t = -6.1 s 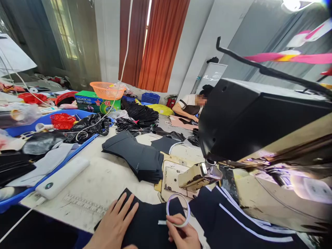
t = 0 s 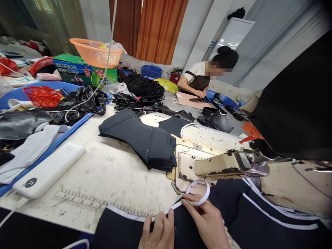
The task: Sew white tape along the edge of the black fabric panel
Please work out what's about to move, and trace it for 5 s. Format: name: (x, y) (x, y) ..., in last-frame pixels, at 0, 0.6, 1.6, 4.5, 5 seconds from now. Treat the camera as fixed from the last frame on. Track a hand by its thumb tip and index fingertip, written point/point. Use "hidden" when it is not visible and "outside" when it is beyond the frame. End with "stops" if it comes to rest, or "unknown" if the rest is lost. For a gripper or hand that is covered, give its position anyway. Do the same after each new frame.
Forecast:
white tape roll: (198, 192) (199, 196) (214, 196) (241, 240) (204, 219)
black fabric panel: (174, 228) (165, 233) (181, 226) (242, 205) (242, 205)
black fabric panel: hidden hidden hidden (170, 218) (184, 226)
left hand: (171, 225)/(171, 211) (185, 226)/(181, 212) (184, 200)/(193, 208) outside/(212, 232) (168, 212)/(168, 188)
right hand: (184, 198)/(183, 196) (181, 196)/(181, 197) (200, 204)/(194, 199) unknown

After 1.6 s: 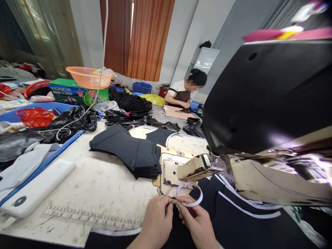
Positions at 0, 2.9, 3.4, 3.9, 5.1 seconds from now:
white tape roll: (189, 194) (207, 226) (180, 214) (157, 205) hidden
black fabric panel: (171, 235) (222, 204) stops
black fabric panel: hidden (151, 217) (163, 223) (141, 233) (130, 235)
left hand: (167, 202)/(175, 209) (197, 238)/(188, 226) (153, 216)/(152, 193) outside/(128, 231) (120, 242)/(125, 229)

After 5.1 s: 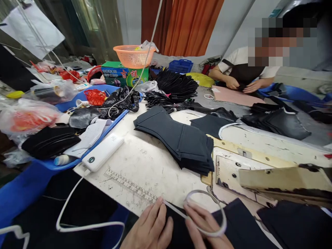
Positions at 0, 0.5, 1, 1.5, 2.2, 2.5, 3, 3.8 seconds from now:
white tape roll: hidden hidden (247, 234) (243, 226) (242, 228) (243, 213) (232, 205) (245, 211)
black fabric panel: (182, 230) (203, 239) (207, 240) (208, 239) (215, 243) (220, 243) (222, 243) outside
left hand: (166, 226)/(171, 217) (168, 232)/(177, 211) (171, 225)/(181, 212) (180, 229)/(186, 215) (203, 243)/(206, 227) (203, 240)/(208, 224) (201, 234)/(207, 221) (204, 244)/(211, 232)

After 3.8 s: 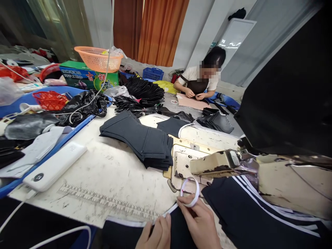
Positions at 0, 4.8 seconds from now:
white tape roll: (190, 192) (158, 193)
black fabric panel: (175, 230) (236, 210)
left hand: (161, 230)/(168, 217) (127, 236)/(126, 210)
right hand: (179, 200)/(177, 199) (139, 202)/(142, 197)

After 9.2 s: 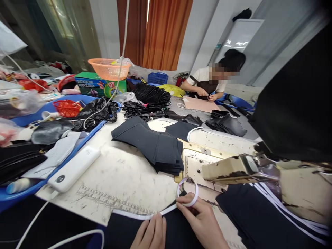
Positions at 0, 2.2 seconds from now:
white tape roll: (188, 192) (196, 192)
right hand: (178, 200)/(175, 200) (186, 200)/(184, 201)

